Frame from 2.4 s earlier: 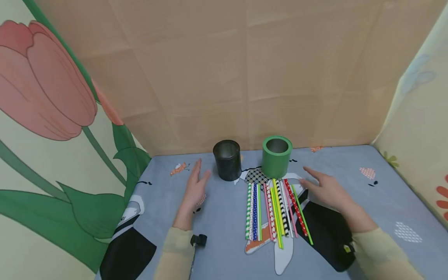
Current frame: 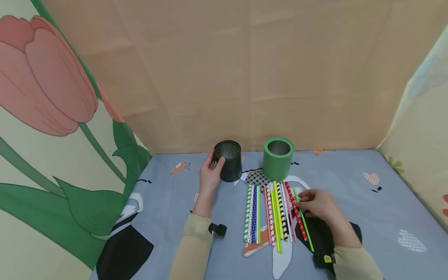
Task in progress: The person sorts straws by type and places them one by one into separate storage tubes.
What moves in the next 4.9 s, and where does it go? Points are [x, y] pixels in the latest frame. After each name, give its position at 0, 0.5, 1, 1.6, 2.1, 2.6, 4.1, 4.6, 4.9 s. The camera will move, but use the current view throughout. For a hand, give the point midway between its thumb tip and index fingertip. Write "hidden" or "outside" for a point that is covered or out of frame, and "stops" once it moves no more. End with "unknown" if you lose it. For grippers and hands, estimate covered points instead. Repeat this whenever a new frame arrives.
green plastic straw: [304, 220] [306, 221] [307, 220] [308, 218] [309, 208] [301, 181] [248, 141] [237, 143] [234, 146]
right hand: [306, 200] [307, 203] [308, 201] [311, 197] [316, 186] [318, 165] [268, 132] [255, 137] [251, 138]

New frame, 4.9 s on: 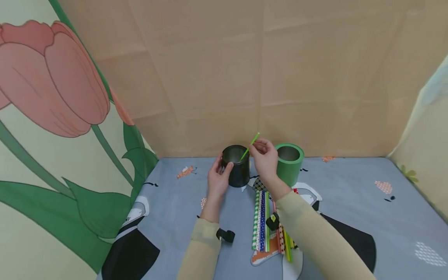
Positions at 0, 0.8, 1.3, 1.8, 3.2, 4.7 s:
right hand: [260, 143] [259, 148] [263, 150] [268, 154] [301, 196] [300, 204]

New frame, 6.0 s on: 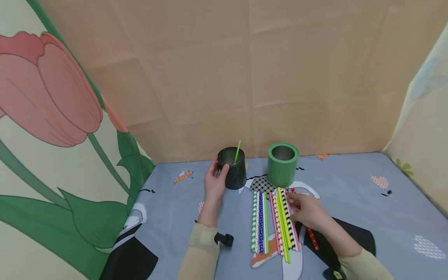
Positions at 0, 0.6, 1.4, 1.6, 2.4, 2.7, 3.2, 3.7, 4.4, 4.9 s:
pink plastic straw: [294, 226] [292, 224] [292, 224] [293, 224] [292, 222] [291, 215] [290, 201] [289, 195] [272, 159] [262, 145]
right hand: [294, 206] [294, 205] [294, 206] [294, 206] [295, 206] [294, 201] [296, 194] [295, 186] [284, 152] [272, 142]

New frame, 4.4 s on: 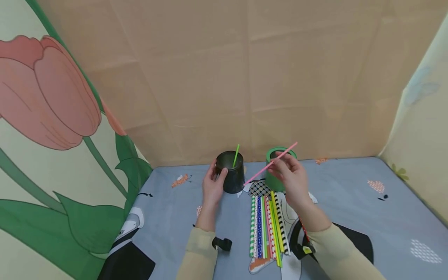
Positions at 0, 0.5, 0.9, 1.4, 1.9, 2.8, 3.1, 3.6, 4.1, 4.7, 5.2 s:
pink plastic straw: [271, 163] [261, 149] [243, 158] [237, 163] stops
right hand: [283, 156] [271, 146] [252, 153] [254, 153] [254, 156] [265, 166] [270, 171] [284, 180] [294, 180] [295, 188] [293, 194]

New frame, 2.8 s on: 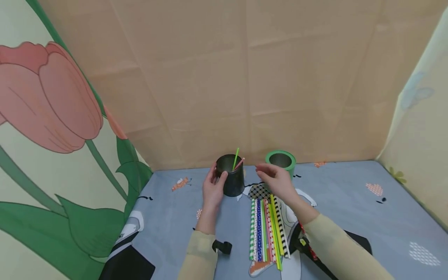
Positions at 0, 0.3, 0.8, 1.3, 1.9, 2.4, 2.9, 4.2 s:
right hand: [265, 169] [269, 174] [283, 183] [293, 183] [294, 191] [292, 196] [291, 202] [287, 205]

